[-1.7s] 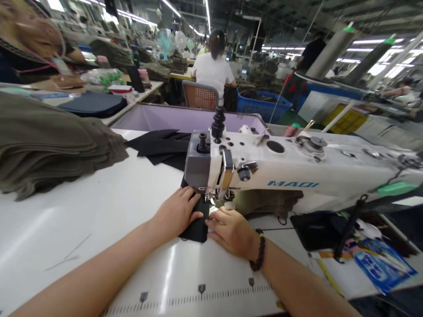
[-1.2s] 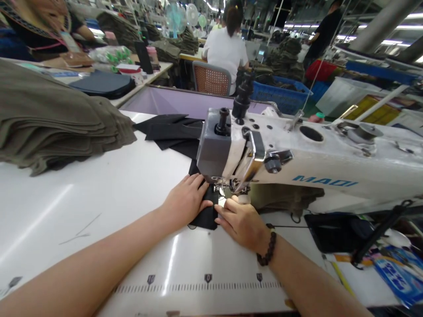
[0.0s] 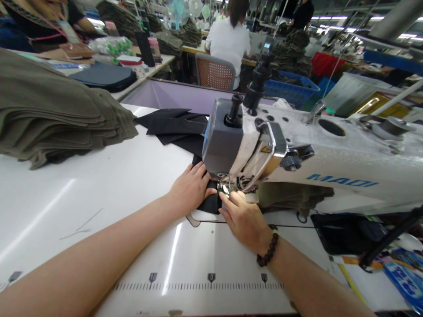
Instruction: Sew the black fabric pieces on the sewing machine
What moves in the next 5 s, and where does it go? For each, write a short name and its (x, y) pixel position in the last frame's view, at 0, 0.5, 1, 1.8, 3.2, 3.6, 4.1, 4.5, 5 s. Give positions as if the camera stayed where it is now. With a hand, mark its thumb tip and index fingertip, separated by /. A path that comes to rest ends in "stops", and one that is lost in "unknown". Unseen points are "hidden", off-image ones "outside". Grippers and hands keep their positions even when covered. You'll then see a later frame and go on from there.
folded black fabric piece: (208, 185) (208, 183) (203, 177) (198, 168) (174, 210) (176, 194) (178, 175) (178, 173) (157, 224)
left hand: (215, 189)/(212, 175) (214, 188)/(212, 175) (214, 202)/(212, 204) (215, 193)/(215, 190) unknown
right hand: (221, 209)/(219, 196) (222, 209)/(219, 197) (222, 212)/(218, 208) (223, 207)/(219, 202) (220, 231)/(224, 231) (220, 217)/(219, 211) (220, 211)/(218, 198) (220, 211)/(218, 198) (225, 212)/(220, 209)

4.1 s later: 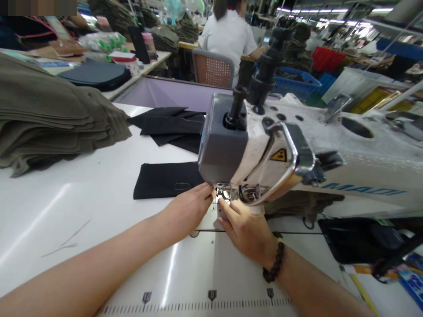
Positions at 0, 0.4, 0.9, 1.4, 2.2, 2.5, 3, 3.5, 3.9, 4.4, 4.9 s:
folded black fabric piece: (174, 180) (175, 178) (152, 235) (157, 256) (188, 201) (199, 191) (204, 191) (204, 189) (204, 185) (200, 184) (199, 177)
left hand: (208, 206)/(219, 198) (206, 195)/(213, 188) (150, 270)/(183, 246) (122, 226)/(136, 186) (199, 216)/(197, 196) (212, 215)/(208, 191) (211, 218)/(211, 192) (211, 216)/(210, 193) (212, 212)/(210, 194) (211, 220)/(211, 220) (210, 212)/(215, 211)
right hand: (221, 219)/(218, 204) (221, 218)/(219, 203) (226, 221)/(221, 216) (226, 223)/(221, 221) (226, 226)/(221, 223) (225, 228)/(221, 223) (222, 226)/(218, 215) (222, 225)/(218, 212) (222, 224)/(218, 210) (222, 226)/(220, 218) (222, 220)/(219, 211)

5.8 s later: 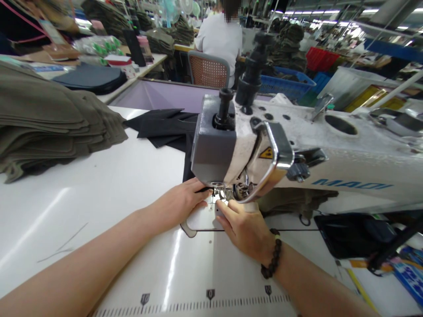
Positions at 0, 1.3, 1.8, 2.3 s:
folded black fabric piece: (190, 164) (168, 214) (170, 195) (170, 180)
left hand: (208, 202)/(212, 200) (207, 232)/(210, 230) (203, 216)/(211, 213) (205, 198)/(212, 198)
right hand: (220, 217)/(217, 206) (218, 236)/(221, 233) (218, 222)/(216, 214) (217, 221)/(216, 207)

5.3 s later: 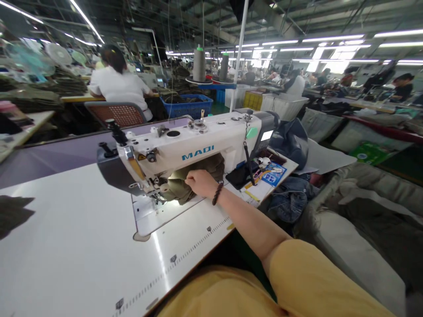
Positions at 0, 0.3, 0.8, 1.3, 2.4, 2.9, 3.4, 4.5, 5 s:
olive and black fabric piece with label: (195, 179) (194, 178) (200, 194) (203, 238) (130, 288) (118, 280) (113, 255) (123, 263) (120, 262)
right hand: (187, 181)/(188, 185) (195, 172)/(195, 178) (210, 230)/(213, 233) (190, 291)/(196, 288) unknown

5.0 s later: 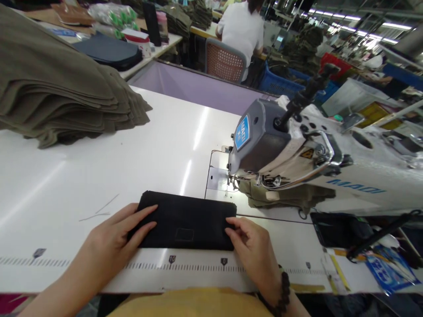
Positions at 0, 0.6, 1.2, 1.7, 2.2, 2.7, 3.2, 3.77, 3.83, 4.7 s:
olive and black fabric piece with label: (188, 221) (186, 221) (187, 220) (189, 225) (190, 225) (187, 225) (187, 222) (185, 221) (188, 219) (220, 178)
left hand: (152, 224)/(156, 208) (151, 225)/(153, 207) (152, 224)/(154, 208) (148, 220)/(154, 205) (146, 215)/(153, 206) (154, 221)/(171, 211) (190, 226)/(188, 207) (172, 250)/(180, 225) (184, 241)/(187, 218) (225, 189)/(224, 185)
right hand: (231, 229)/(225, 222) (230, 226)/(225, 217) (229, 227)/(224, 215) (227, 227)/(225, 217) (227, 228)/(226, 219) (221, 222)/(218, 217) (192, 241)/(193, 214) (191, 243)/(194, 213) (194, 243)/(199, 212) (231, 212)/(230, 198)

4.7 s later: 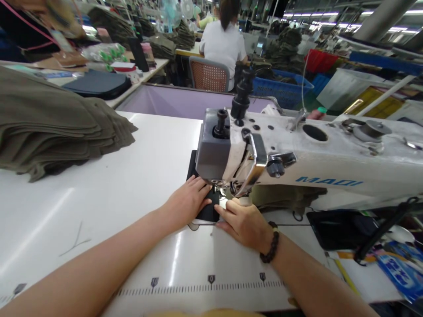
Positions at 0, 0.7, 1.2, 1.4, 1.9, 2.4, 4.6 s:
olive and black fabric piece with label: (204, 188) (204, 184) (204, 183) (203, 181) (199, 179) (195, 169) (175, 184)
left hand: (211, 199)/(210, 195) (209, 193)/(208, 194) (210, 190)/(212, 189) (210, 192)/(211, 192) (212, 205)/(211, 207) (208, 194)/(210, 196) (207, 203)/(214, 201)
right hand: (217, 223)/(216, 208) (217, 218)/(216, 203) (217, 217)/(215, 200) (218, 217)/(216, 202) (219, 217)/(216, 207) (218, 212)/(217, 199) (228, 212)/(217, 200)

